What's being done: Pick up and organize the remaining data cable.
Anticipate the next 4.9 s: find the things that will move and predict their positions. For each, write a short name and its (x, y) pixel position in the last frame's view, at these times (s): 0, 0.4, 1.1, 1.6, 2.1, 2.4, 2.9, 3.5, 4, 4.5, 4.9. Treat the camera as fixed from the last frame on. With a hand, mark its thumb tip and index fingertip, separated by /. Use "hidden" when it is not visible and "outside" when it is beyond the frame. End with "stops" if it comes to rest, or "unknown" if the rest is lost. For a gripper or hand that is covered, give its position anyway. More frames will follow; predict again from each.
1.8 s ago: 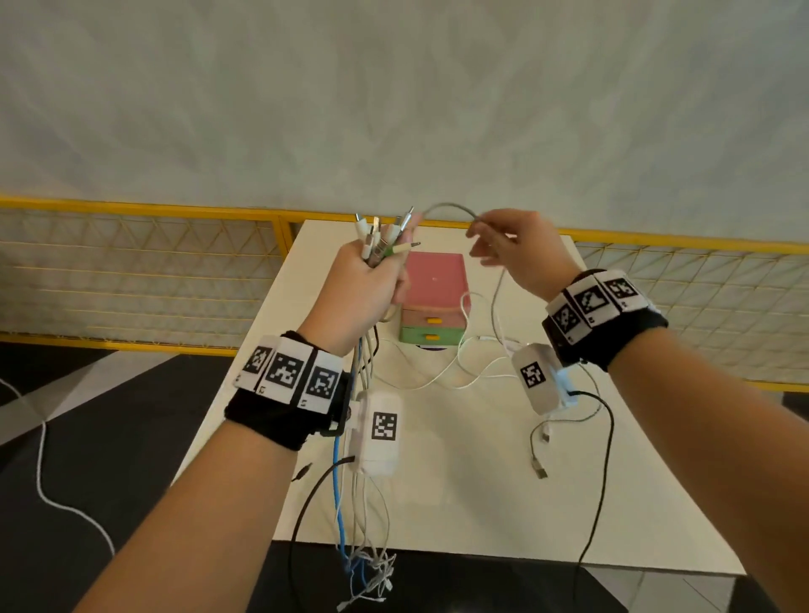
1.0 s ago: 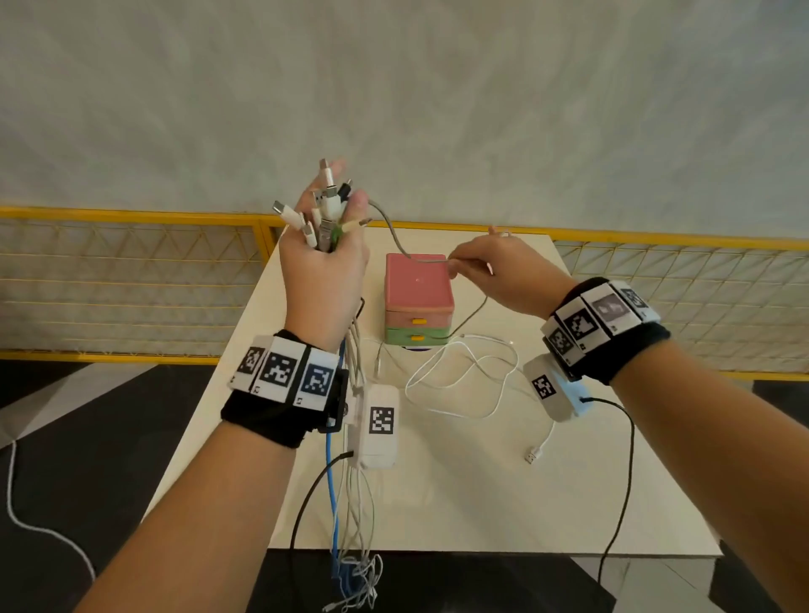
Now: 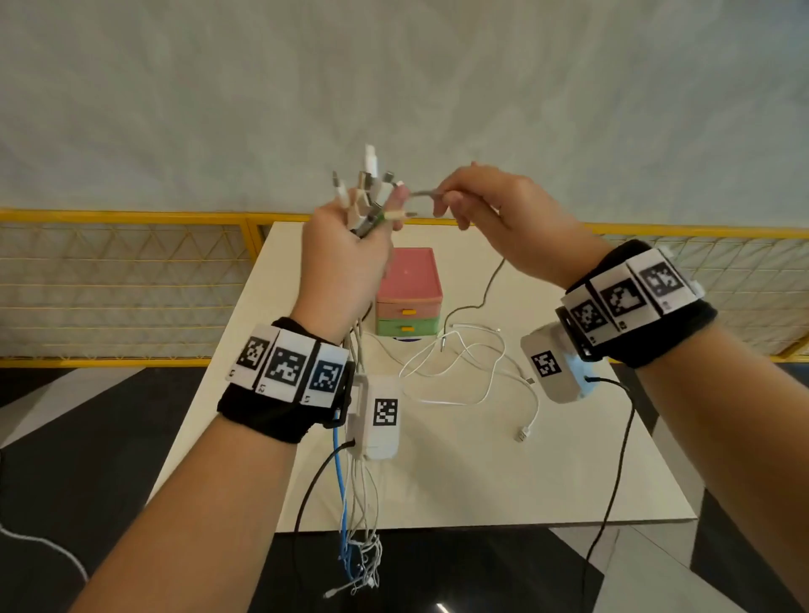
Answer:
bundle of data cables: (356, 348) (331, 365) (328, 428) (325, 425) (422, 445) (432, 448) (451, 452) (443, 398) (392, 394) (401, 387) (403, 388)
grey data cable: (497, 268) (461, 230) (533, 238) (505, 380) (491, 561) hidden hidden hidden hidden hidden hidden
white data cable: (455, 402) (455, 402) (455, 402) (455, 402) (455, 402) (455, 402) (455, 402) (455, 402) (455, 402) (482, 445) (474, 459)
left hand: (405, 188)/(405, 220) (316, 165)/(336, 178) (344, 231)/(355, 273) (348, 272)/(353, 253) (485, 267)/(494, 382) (498, 291)/(506, 388) (496, 302)/(488, 324) (447, 264)/(441, 321) (417, 272)/(398, 308) (426, 284)/(409, 309) (422, 281)/(406, 311)
right hand: (454, 189)/(442, 210) (498, 254)/(477, 248) (506, 278)/(492, 298) (499, 468)/(488, 426) (440, 407)/(419, 380) (426, 420)/(411, 420) (432, 378)/(431, 410) (437, 406)/(433, 418) (445, 423)/(425, 403) (524, 390)/(523, 385) (508, 380)/(499, 373)

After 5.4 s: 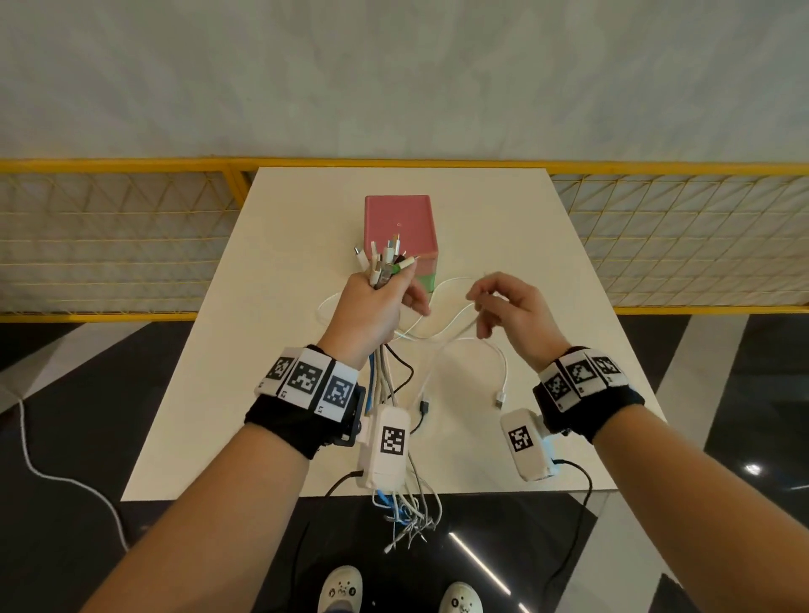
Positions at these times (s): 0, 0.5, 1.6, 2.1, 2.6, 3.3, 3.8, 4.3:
bundle of data cables: (380, 373) (393, 373) (377, 358) (321, 378) (303, 390) (329, 434) (314, 435) (394, 456)
white data cable: (453, 339) (423, 398) (354, 443) (349, 462) (311, 469) hidden hidden hidden
left hand: (411, 257)/(423, 299) (442, 272)/(453, 285) (372, 209)/(387, 258) (389, 222)/(408, 239) (340, 225)/(342, 231) (439, 276)/(433, 298) (390, 267)/(381, 276) (470, 314)/(516, 365)
right hand: (481, 302)/(470, 303) (468, 308)/(460, 311) (417, 344)/(401, 360) (452, 313)/(441, 331) (451, 290)/(458, 318) (472, 295)/(467, 326) (426, 468)/(417, 487) (397, 421)/(389, 369)

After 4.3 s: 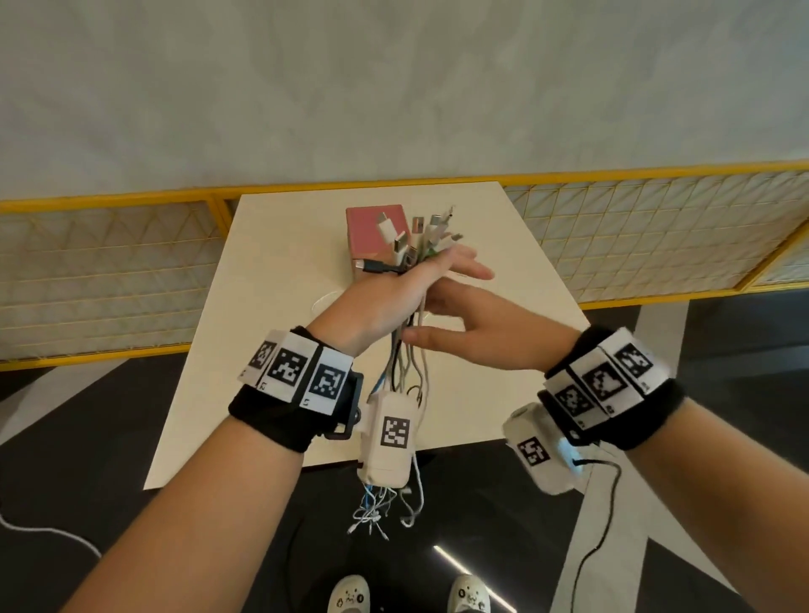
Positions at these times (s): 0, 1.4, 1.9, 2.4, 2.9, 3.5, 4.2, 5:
bundle of data cables: (406, 358) (502, 319) (475, 330) (447, 334) (445, 329) (448, 327) (362, 292) (384, 297)
thin white data cable: (316, 303) (316, 303) (316, 303) (316, 303) (316, 303) (316, 303) (316, 303) (413, 237)
left hand: (450, 242)/(486, 276) (528, 168)/(503, 191) (522, 230)/(465, 230) (449, 173)/(455, 204) (460, 309)/(460, 260) (466, 227)/(448, 227) (361, 194)/(361, 222) (411, 204)/(414, 227)
right hand: (406, 331)/(394, 303) (456, 251)/(494, 268) (431, 263)/(465, 274) (404, 283)/(434, 276) (406, 297)/(406, 289) (412, 296)/(411, 290) (482, 306)/(480, 290) (431, 237)/(446, 225)

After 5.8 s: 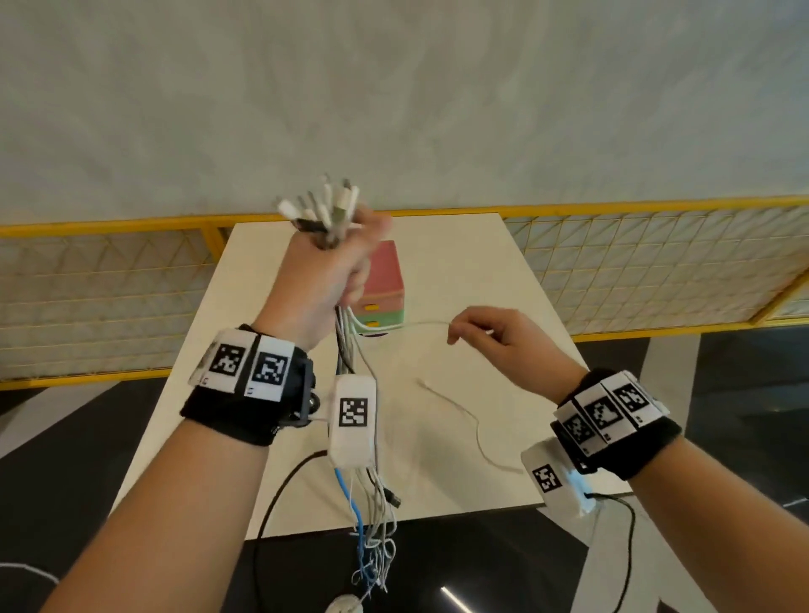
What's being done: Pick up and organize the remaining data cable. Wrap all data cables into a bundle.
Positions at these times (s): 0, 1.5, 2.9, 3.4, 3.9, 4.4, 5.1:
bundle of data cables: (346, 354) (370, 456) (491, 451) (422, 381) (412, 344) (472, 429) (400, 330)
thin white data cable: (436, 324) (415, 521) hidden hidden hidden hidden hidden
left hand: (379, 217)/(373, 236) (419, 321)/(427, 345) (441, 316)/(445, 314) (380, 258)/(379, 205) (316, 225)/(329, 213) (431, 299)/(440, 316) (407, 275)/(406, 305)
right hand: (457, 324)/(451, 344) (364, 443)/(373, 305) (417, 373)/(421, 396) (410, 385)/(416, 403) (418, 357)/(423, 378) (403, 346)/(405, 364) (401, 339)/(414, 337)

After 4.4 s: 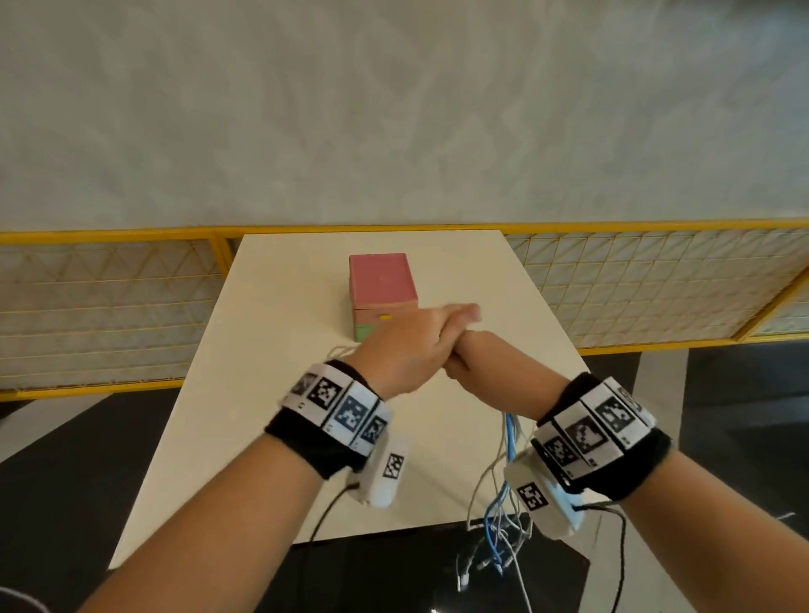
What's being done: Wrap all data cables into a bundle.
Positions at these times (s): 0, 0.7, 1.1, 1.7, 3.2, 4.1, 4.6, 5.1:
bundle of data cables: (509, 427) (436, 334) (472, 318) (424, 267) (433, 332) (453, 360) (467, 395) (461, 366)
left hand: (470, 304)/(471, 322) (445, 281)/(440, 310) (455, 297)/(439, 294) (404, 176)/(378, 235) (425, 311)/(431, 325) (456, 315)/(452, 316) (432, 326)/(428, 324) (415, 319)/(416, 318)
right hand: (439, 349)/(444, 366) (438, 342)/(448, 341) (443, 337)/(453, 332) (418, 327)/(415, 332) (422, 343)/(401, 291) (458, 316)/(440, 303) (454, 353)/(439, 298) (466, 327)/(462, 316)

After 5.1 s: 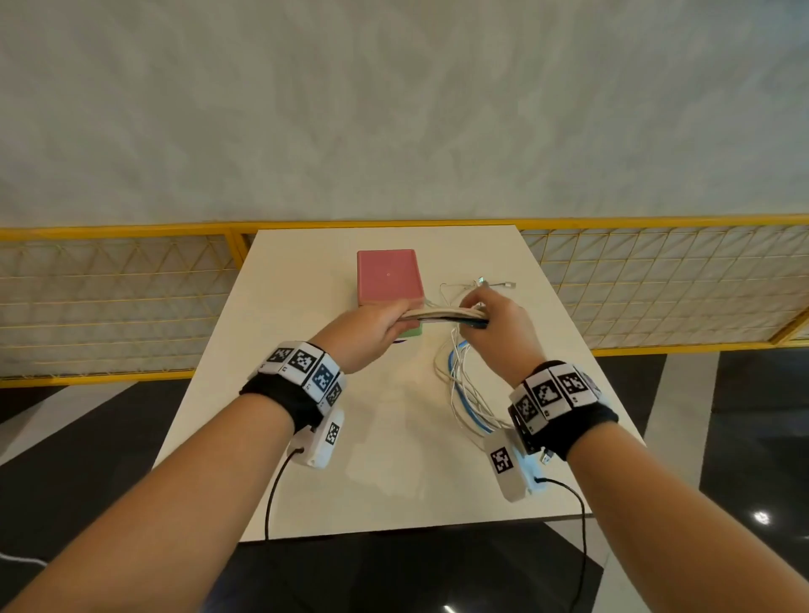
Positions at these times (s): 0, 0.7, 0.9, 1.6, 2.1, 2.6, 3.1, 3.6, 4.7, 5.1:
bundle of data cables: (460, 367) (460, 381) (461, 382) (468, 390) (462, 395) (461, 404) (462, 411) (461, 413) (452, 395) (448, 383)
left hand: (413, 318)/(416, 316) (430, 330)/(420, 326) (420, 333)/(420, 328) (435, 318)/(445, 280) (450, 295)/(471, 283) (473, 331)/(479, 301) (449, 310)/(461, 285) (461, 315)/(490, 305) (499, 320)/(461, 320) (407, 242)/(405, 274)
right hand: (466, 326)/(462, 315) (447, 329)/(438, 302) (437, 325)/(426, 303) (440, 325)/(434, 341) (437, 314)/(424, 333) (448, 329)/(442, 340) (429, 327)/(424, 345) (443, 333)/(437, 344) (417, 313)/(445, 284) (415, 323)/(413, 339)

